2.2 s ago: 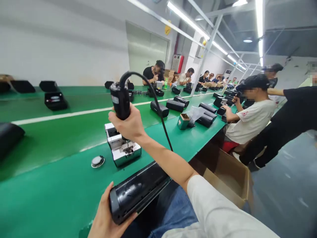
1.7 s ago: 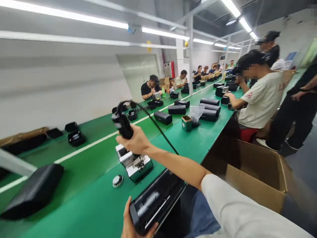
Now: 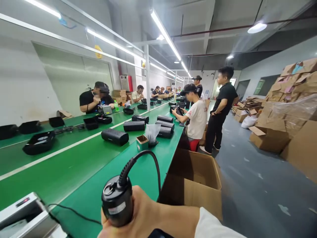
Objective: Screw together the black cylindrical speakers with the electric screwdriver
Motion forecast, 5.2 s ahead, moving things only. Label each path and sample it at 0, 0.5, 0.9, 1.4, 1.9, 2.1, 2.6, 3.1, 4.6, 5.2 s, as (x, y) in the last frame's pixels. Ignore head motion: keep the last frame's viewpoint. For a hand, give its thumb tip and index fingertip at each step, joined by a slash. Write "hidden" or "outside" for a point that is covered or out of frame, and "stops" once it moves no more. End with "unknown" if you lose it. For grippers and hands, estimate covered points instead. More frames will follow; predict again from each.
black electric screwdriver: (118, 202) (121, 201) (186, 136) (152, 181) (150, 186) (150, 187) (151, 180) stops
black cylindrical speaker: hidden hidden outside hidden (46, 139) (66, 148) (74, 166) stops
right hand: outside/(104, 226) outside/(105, 228) (171, 152)/(172, 145) (147, 174)/(147, 175) (146, 176)/(145, 179) (145, 175)/(144, 180) (146, 177)/(146, 178) stops

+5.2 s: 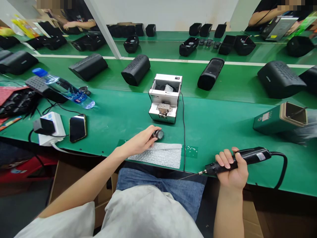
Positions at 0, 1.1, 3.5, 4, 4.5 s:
black electric screwdriver: (238, 161) (231, 161) (226, 157) (229, 162) outside
black cylindrical speaker: (136, 69) (136, 69) hidden (155, 150) (155, 150)
small round silver and black disc: (158, 134) (143, 119) (139, 108) stops
left hand: (155, 137)/(162, 131) (144, 124)/(141, 117) unknown
right hand: (236, 153)/(235, 152) (234, 149)/(230, 148) (235, 146)/(228, 139) (233, 153)/(232, 152) unknown

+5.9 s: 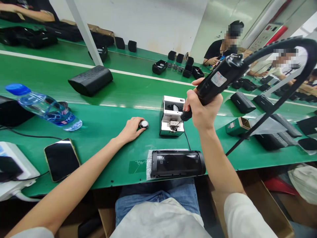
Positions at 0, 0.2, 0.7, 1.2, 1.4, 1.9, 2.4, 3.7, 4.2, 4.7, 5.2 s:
black electric screwdriver: (212, 86) (206, 86) (208, 80) (211, 99) (196, 109) (188, 107) (170, 125) (214, 84) (215, 97) (214, 102) (232, 95)
left hand: (146, 127)/(145, 122) (144, 135)/(142, 124) (159, 177)/(157, 147) (161, 178)/(158, 147) (161, 178)/(157, 147) (161, 179)/(159, 148) (161, 183)/(159, 151) (163, 179)/(157, 146) (164, 179)/(158, 146) (163, 179)/(158, 147) (162, 178)/(158, 149)
right hand: (188, 92)/(193, 87) (186, 92)/(191, 88) (183, 85)/(190, 88) (186, 95)/(194, 96) (182, 103)/(190, 99) (159, 110)/(170, 105) (147, 131)/(156, 132) (190, 86)/(195, 89) (192, 95)/(202, 94) (212, 86)/(214, 91) (221, 87)/(232, 82)

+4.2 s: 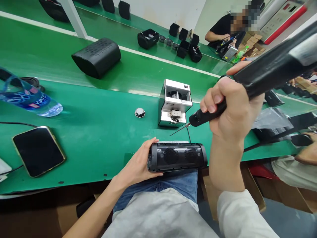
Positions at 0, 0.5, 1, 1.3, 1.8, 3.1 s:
black electric screwdriver: (255, 81) (258, 88) (283, 79) (251, 61) (260, 78) (190, 109)
black cylindrical speaker: (178, 157) (175, 158) (177, 157) (178, 157) (175, 157) (180, 165)
left hand: (162, 172)/(157, 138) (162, 172)/(157, 139) (160, 171)/(157, 142) (160, 170)/(156, 142) (160, 171)/(157, 141) (156, 161)/(151, 138)
right hand: (217, 75)/(232, 75) (261, 60)/(268, 67) (265, 65)/(293, 55) (208, 66)/(219, 71) (217, 72)/(230, 75) (156, 129)/(175, 121)

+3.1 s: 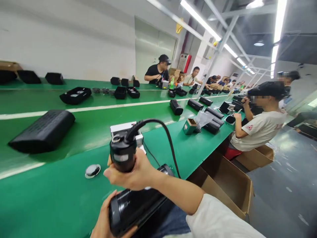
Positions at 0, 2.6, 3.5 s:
black electric screwdriver: (123, 152) (168, 134) (147, 113)
black cylindrical speaker: (141, 204) hidden (150, 194)
right hand: (85, 190)/(114, 168) (156, 150)/(159, 140) (129, 120)/(135, 118)

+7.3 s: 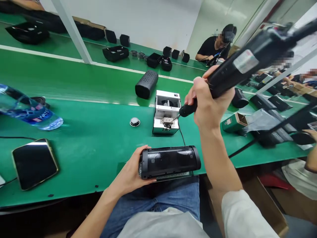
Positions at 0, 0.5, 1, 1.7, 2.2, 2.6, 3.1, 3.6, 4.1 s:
black electric screwdriver: (233, 71) (205, 67) (295, 91) (271, 79) (197, 71) (208, 65) (238, 58) (214, 64) (205, 71)
right hand: (202, 74)/(207, 75) (180, 70)/(189, 75) (248, 87)/(262, 86) (238, 63)/(248, 62) (174, 78)/(182, 79) (179, 68)/(187, 74) (228, 49)/(238, 54) (184, 70)/(194, 75) (180, 73)/(189, 76)

